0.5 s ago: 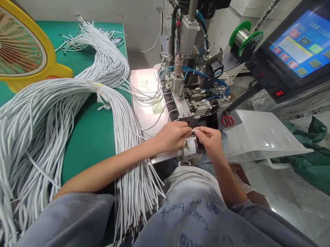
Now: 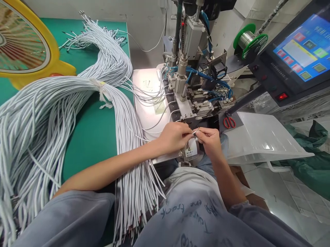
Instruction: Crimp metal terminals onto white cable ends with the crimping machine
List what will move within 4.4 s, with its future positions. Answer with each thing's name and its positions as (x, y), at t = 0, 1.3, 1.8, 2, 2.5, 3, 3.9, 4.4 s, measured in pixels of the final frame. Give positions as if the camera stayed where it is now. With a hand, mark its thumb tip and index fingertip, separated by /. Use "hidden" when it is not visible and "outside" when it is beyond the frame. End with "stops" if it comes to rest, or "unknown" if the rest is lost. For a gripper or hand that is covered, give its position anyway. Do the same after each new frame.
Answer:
white cable: (195, 131) (190, 128) (190, 129) (190, 128) (190, 127) (190, 127) (153, 133) (151, 130)
left hand: (193, 134)/(190, 138) (180, 132)/(187, 131) (180, 132)/(188, 131) (181, 132)/(188, 130) (182, 133)/(189, 130) (181, 132)/(187, 131) (172, 132)/(173, 134) (175, 133)/(175, 135)
right hand: (195, 132)/(191, 134) (192, 127)/(192, 130) (192, 128)/(192, 131) (191, 127)/(191, 130) (190, 127)/(191, 129) (190, 127)/(192, 131) (201, 131)/(199, 137) (155, 174)/(157, 179)

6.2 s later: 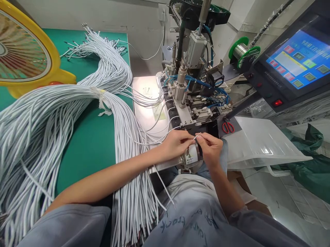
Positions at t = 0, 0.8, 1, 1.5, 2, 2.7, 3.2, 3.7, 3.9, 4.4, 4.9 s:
white cable: (195, 137) (192, 135) (190, 135) (189, 135) (189, 136) (188, 135) (153, 140) (176, 130) (176, 130) (176, 130) hidden
white cable: (164, 185) (164, 185) (164, 185) (164, 185) (164, 185) (164, 185) (163, 184) (164, 182) (197, 169) (203, 144) (200, 145)
left hand: (194, 140)/(194, 144) (188, 139)/(189, 139) (181, 138)/(186, 137) (180, 140)/(188, 136) (181, 140)/(188, 136) (176, 140)/(177, 144) (176, 139)/(178, 138) (205, 165)/(208, 163) (205, 162)/(209, 157) (198, 145)/(203, 146) (197, 146)/(200, 150)
right hand: (198, 136)/(193, 137) (196, 135)/(193, 137) (195, 134)/(192, 134) (191, 134)/(191, 136) (190, 135)/(191, 137) (190, 132)/(193, 137) (166, 185)/(165, 185) (170, 185)/(166, 186) (189, 167)/(186, 167) (205, 146)/(201, 145) (202, 144)/(198, 147)

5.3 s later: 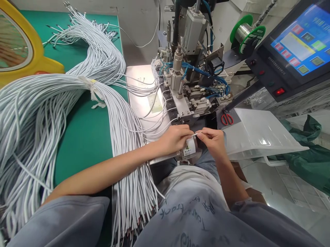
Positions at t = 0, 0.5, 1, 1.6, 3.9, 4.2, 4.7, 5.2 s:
white cable: (194, 134) (194, 134) (192, 132) (187, 128) (170, 125) stops
white cable: hidden hidden hidden hidden hidden (143, 138) (143, 134) (187, 151)
left hand: (189, 136)/(194, 140) (192, 135)/(195, 138) (187, 133)/(189, 135) (177, 131)/(181, 132) (189, 149)/(190, 154) (199, 163)/(193, 165) (200, 167)/(196, 165) (200, 153)/(200, 148)
right hand: (197, 134)/(194, 136) (197, 131)/(192, 131) (195, 130)/(197, 139) (192, 125)/(190, 128) unknown

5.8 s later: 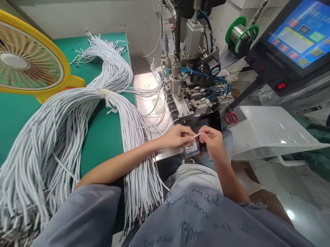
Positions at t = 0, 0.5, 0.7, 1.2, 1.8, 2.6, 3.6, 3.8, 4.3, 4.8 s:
white cable: (197, 135) (195, 132) (194, 131) (193, 129) (189, 126) (188, 127) (187, 128) (154, 132) (174, 123) hidden
white cable: hidden hidden hidden hidden hidden hidden hidden hidden (171, 160) (198, 135)
left hand: (198, 140)/(196, 142) (189, 133)/(194, 137) (190, 133)/(194, 137) (186, 133)/(190, 134) (182, 131)/(182, 133) (180, 130)/(186, 130) (175, 132)/(176, 135) (175, 132)/(175, 135) (187, 138)/(188, 139) (194, 136)/(198, 138)
right hand: (199, 133)/(198, 135) (197, 132)/(196, 136) (196, 130)/(194, 133) (195, 130)/(196, 137) (193, 125)/(191, 126) (190, 126)/(191, 127) (192, 124)/(193, 130) (199, 124)/(198, 130) (171, 162)/(174, 170) (199, 134)/(198, 134)

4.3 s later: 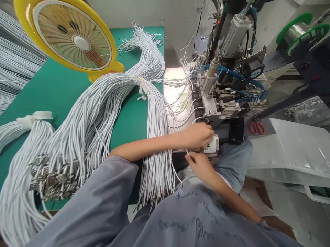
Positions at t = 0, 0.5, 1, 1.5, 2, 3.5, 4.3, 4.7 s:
white cable: (188, 153) (225, 134) (222, 130) (221, 128) (221, 127) (218, 127) (212, 125) (212, 125)
left hand: (209, 135)/(209, 137) (218, 135)/(221, 138) (218, 132)/(218, 136) (214, 129)/(216, 133) (215, 127)/(217, 132) (209, 130)/(210, 134) (203, 127)/(207, 127) (203, 128)/(207, 127)
right hand: (187, 155)/(189, 164) (226, 134)/(222, 134) (224, 130)/(220, 132) (222, 128)/(219, 132) (221, 128)/(219, 132) (219, 126)/(217, 132) (213, 123)/(213, 128) (212, 123)/(214, 128)

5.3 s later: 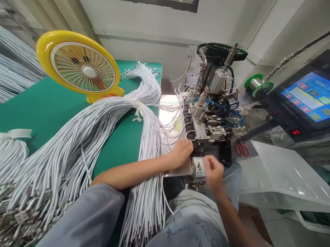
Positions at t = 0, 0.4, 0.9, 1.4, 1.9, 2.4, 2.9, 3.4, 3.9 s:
white cable: (170, 144) (170, 144) (189, 142) hidden hidden hidden hidden hidden hidden
white cable: hidden (164, 191) (205, 166) (215, 158) (211, 156) (210, 155) (207, 149) (204, 148) (203, 149)
left hand: (186, 148)/(188, 147) (187, 148)/(189, 148) (210, 163)/(213, 160) (213, 160)/(211, 165) (207, 155)/(211, 160) (206, 155)/(206, 159) (200, 152)/(199, 154) (195, 151)/(199, 151) (196, 150)/(200, 150)
right hand: (203, 159)/(201, 165) (161, 187)/(163, 192) (204, 167)/(204, 172) (219, 156)/(216, 157) (213, 156)/(213, 164) (213, 155)/(214, 164) (212, 150)/(208, 152) (205, 148)/(205, 151) (204, 148)/(205, 151)

